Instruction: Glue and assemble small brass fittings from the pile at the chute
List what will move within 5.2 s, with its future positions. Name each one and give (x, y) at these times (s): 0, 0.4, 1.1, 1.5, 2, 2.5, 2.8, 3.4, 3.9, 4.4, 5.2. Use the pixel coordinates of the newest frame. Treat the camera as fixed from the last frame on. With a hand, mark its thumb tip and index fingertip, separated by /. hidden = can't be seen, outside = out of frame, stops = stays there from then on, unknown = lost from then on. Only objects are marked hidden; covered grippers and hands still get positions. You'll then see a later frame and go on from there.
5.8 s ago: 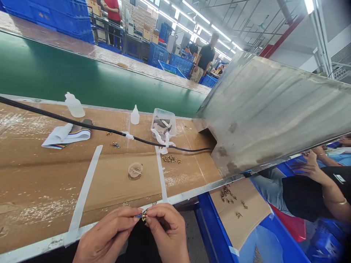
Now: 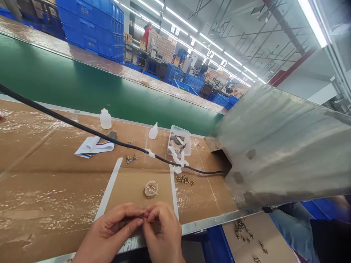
thin wooden glue stick: (153, 191) (153, 191) (153, 191) (154, 191) (157, 189) (158, 192) (150, 199) (145, 204) (145, 205) (156, 188) (149, 197)
left hand: (144, 220)/(145, 216) (136, 198)/(137, 200) (138, 201)/(137, 198) (138, 201)/(136, 200) (143, 202)/(140, 200) stops
right hand: (147, 220)/(145, 226) (164, 201)/(163, 201) (161, 202)/(160, 202) (158, 195)/(156, 194) (162, 191)/(159, 194) (168, 191)/(164, 198) (163, 196)/(159, 203) (157, 206)/(152, 214) (155, 209)/(151, 215) (164, 190)/(161, 195) (162, 194)/(159, 201)

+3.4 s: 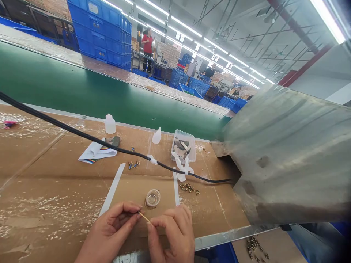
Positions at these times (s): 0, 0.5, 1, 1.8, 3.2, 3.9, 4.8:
small blue-tipped fitting: (139, 212) (139, 212) (141, 211) (138, 211) (140, 212) (142, 212) (144, 219)
thin wooden glue stick: (145, 218) (146, 218) (158, 198) (150, 208) (148, 211) (162, 198) (157, 198)
right hand: (158, 220)/(152, 229) (156, 223)/(152, 230) (166, 201)/(164, 207) (164, 205)/(160, 213) (161, 211)/(158, 216) (173, 200)/(169, 205) (203, 194)/(197, 191)

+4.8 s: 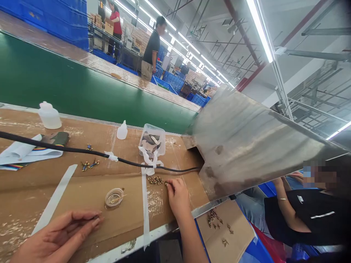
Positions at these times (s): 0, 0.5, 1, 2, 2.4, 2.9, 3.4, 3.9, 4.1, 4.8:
small blue-tipped fitting: (101, 224) (102, 228) (99, 234) (105, 236) (103, 237) (105, 240) (108, 242) (107, 245) stops
small brass fitting: (166, 183) (163, 186) (130, 223) (109, 234) (107, 235) (110, 237) (111, 240) (109, 243) stops
right hand: (171, 185)/(165, 183) (168, 189)/(162, 188) (133, 224)/(131, 224) (110, 234)/(112, 234) (110, 238)/(109, 239) (112, 239)/(112, 242) (110, 240)/(111, 249) (106, 245)/(111, 251) (105, 246)/(110, 251) (110, 245)/(110, 252)

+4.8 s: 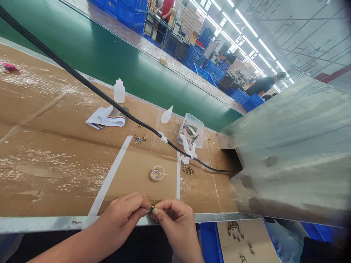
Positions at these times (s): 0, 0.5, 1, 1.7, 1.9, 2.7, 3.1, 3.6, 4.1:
small blue-tipped fitting: (151, 209) (151, 207) (150, 208) (150, 210) (150, 210) (151, 213) (151, 218) (151, 217) (151, 212)
small brass fitting: (153, 207) (155, 207) (154, 208) (153, 210) (154, 210) (155, 213) (155, 219) (155, 218) (155, 211)
left hand: (144, 206)/(146, 217) (147, 206)/(149, 207) (145, 209)/(148, 208) (144, 209)/(147, 212) (144, 210)/(147, 213) (142, 213)/(147, 212) (135, 222)/(149, 222) (138, 221)/(148, 222) (144, 210)/(148, 208)
right hand: (154, 208)/(153, 214) (156, 208)/(154, 212) (155, 210)/(154, 213) (156, 211)/(153, 215) (155, 211)/(153, 215) (159, 214)/(154, 217) (160, 220)/(154, 221) (159, 220)/(155, 223) (157, 212)/(153, 218)

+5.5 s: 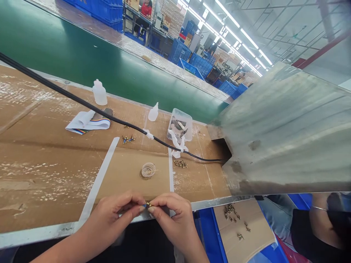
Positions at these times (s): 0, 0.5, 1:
left hand: (143, 208)/(143, 210) (147, 205)/(145, 210) (147, 202)/(146, 208)
right hand: (151, 208)/(147, 208) (152, 204)/(145, 202) (151, 202)/(144, 201)

